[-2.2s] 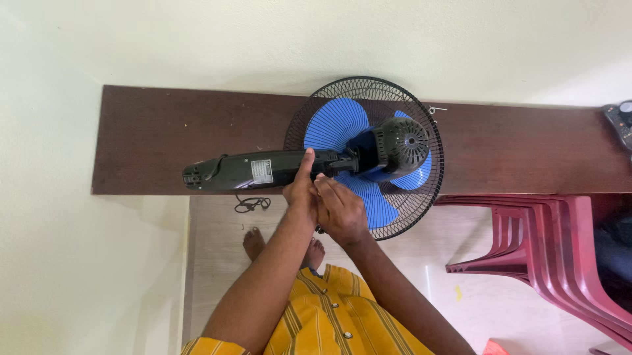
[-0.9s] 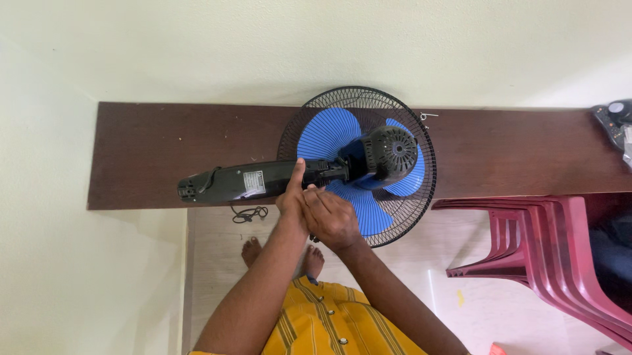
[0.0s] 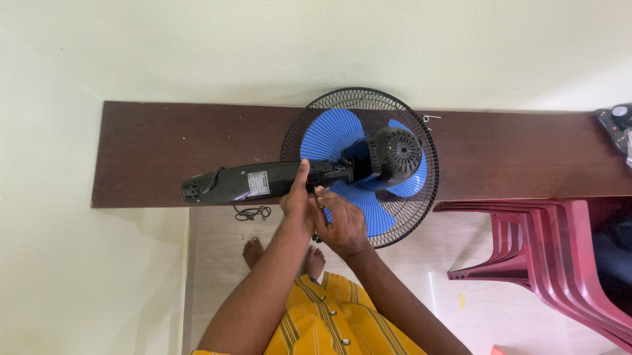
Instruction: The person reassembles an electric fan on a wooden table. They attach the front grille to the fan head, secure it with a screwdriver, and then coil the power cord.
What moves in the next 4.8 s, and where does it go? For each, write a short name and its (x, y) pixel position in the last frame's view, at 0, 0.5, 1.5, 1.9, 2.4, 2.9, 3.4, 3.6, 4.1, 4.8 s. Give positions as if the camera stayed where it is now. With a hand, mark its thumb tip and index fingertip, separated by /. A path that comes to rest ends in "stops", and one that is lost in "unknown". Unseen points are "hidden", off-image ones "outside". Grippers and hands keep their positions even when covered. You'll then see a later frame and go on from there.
right hand: (313, 199)/(322, 197) (313, 200)/(321, 204) (310, 195)/(325, 211) (316, 195)/(322, 191) (309, 192)/(320, 197) (309, 193)/(313, 196) (309, 196)/(314, 191) (309, 192)/(315, 192) (306, 193)/(308, 180) (300, 193)/(312, 195)

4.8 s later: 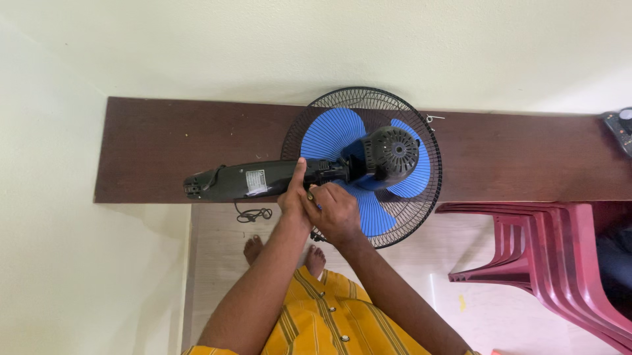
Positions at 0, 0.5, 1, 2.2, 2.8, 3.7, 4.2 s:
small green and yellow screwdriver: (311, 197) (406, 162) (412, 162) (438, 162) (439, 171) hidden hidden
left hand: (302, 162)/(308, 175) (296, 164)/(303, 174) (290, 164)/(298, 187) (248, 156)/(269, 168) (250, 150)/(269, 162) (241, 150)/(262, 174) (239, 149)/(255, 172)
right hand: (302, 192)/(314, 194) (398, 151)/(393, 156) (386, 149)/(404, 150) (419, 153)/(425, 159) (415, 159)/(429, 172) (447, 160)/(436, 160) (448, 155)/(439, 158)

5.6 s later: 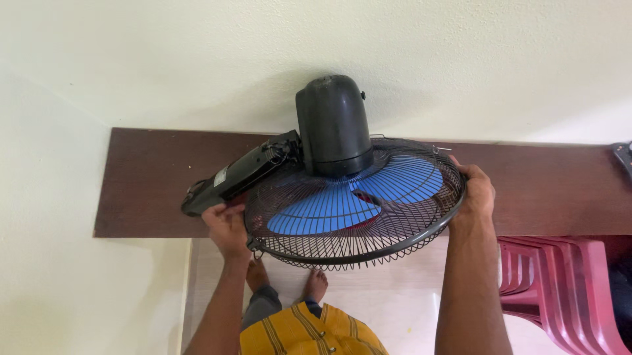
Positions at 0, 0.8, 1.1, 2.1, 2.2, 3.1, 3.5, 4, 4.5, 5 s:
left hand: (235, 207)/(222, 199) (255, 205)/(255, 186) (246, 202)/(254, 186) (262, 236)/(254, 183) (258, 238)/(252, 186) (260, 230)/(246, 199) (255, 223)/(186, 247) (258, 226)/(196, 245) (261, 222)/(198, 221) (257, 205)/(195, 202)
right hand: (462, 168)/(450, 159) (468, 168)/(463, 170) (464, 172)/(460, 175) (465, 167)/(455, 163) (458, 166)/(449, 165) (454, 174)/(440, 174) (454, 177)/(440, 180) (453, 181)/(438, 184) (453, 189)/(440, 187) (450, 202)/(441, 196)

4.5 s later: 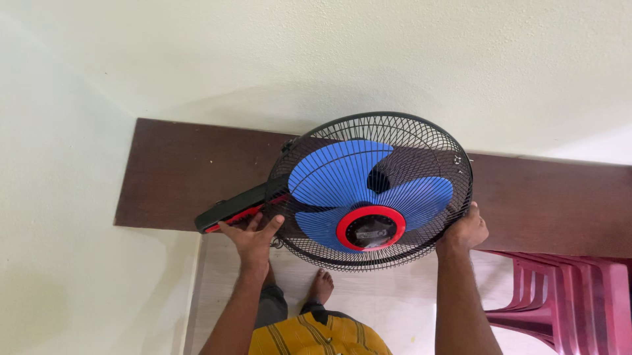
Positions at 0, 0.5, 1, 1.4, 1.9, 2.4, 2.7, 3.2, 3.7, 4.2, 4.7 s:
black electric fan with blue blades: (363, 197) (364, 194) (352, 193) (350, 192) (350, 195) (361, 200) (360, 202) (376, 212) (377, 222) (381, 226) (372, 217)
small green and yellow screwdriver: hidden hidden hidden (467, 239) (464, 234) (430, 198) (304, 172) (279, 158) (281, 150) stops
left hand: (280, 218)/(219, 212) (277, 202)/(217, 193) (264, 182)/(212, 165) (258, 190)/(238, 170) (267, 173)/(256, 159) (292, 148)/(279, 133) (280, 148)/(287, 164) (277, 148)/(288, 150) (287, 150)/(289, 146) (293, 151)/(298, 150) (293, 147)/(298, 147)
right hand: (475, 202)/(461, 199) (470, 215)/(462, 208) (462, 230)/(452, 225) (465, 220)/(453, 219) (466, 217)/(454, 226) (429, 184)/(423, 185) (289, 177)/(293, 161) (288, 190)/(279, 167) (316, 145)/(313, 137) (322, 142)/(313, 137) (316, 140)/(309, 134)

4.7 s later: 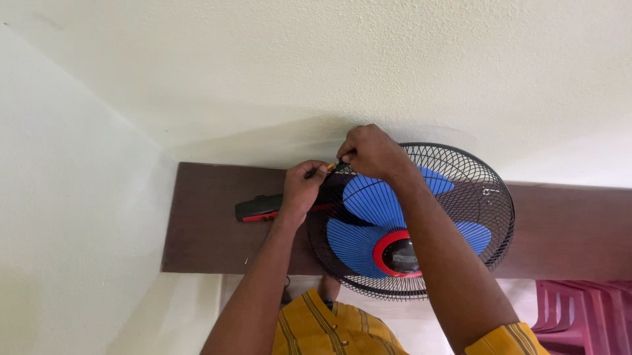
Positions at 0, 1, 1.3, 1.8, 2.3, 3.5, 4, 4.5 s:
left hand: (326, 168)/(330, 168) (328, 171)/(326, 166) (327, 170)/(327, 167) (326, 169)/(326, 164) (325, 169)/(327, 171) (327, 173)/(327, 175) (323, 183)/(322, 171) (320, 175)/(321, 170)

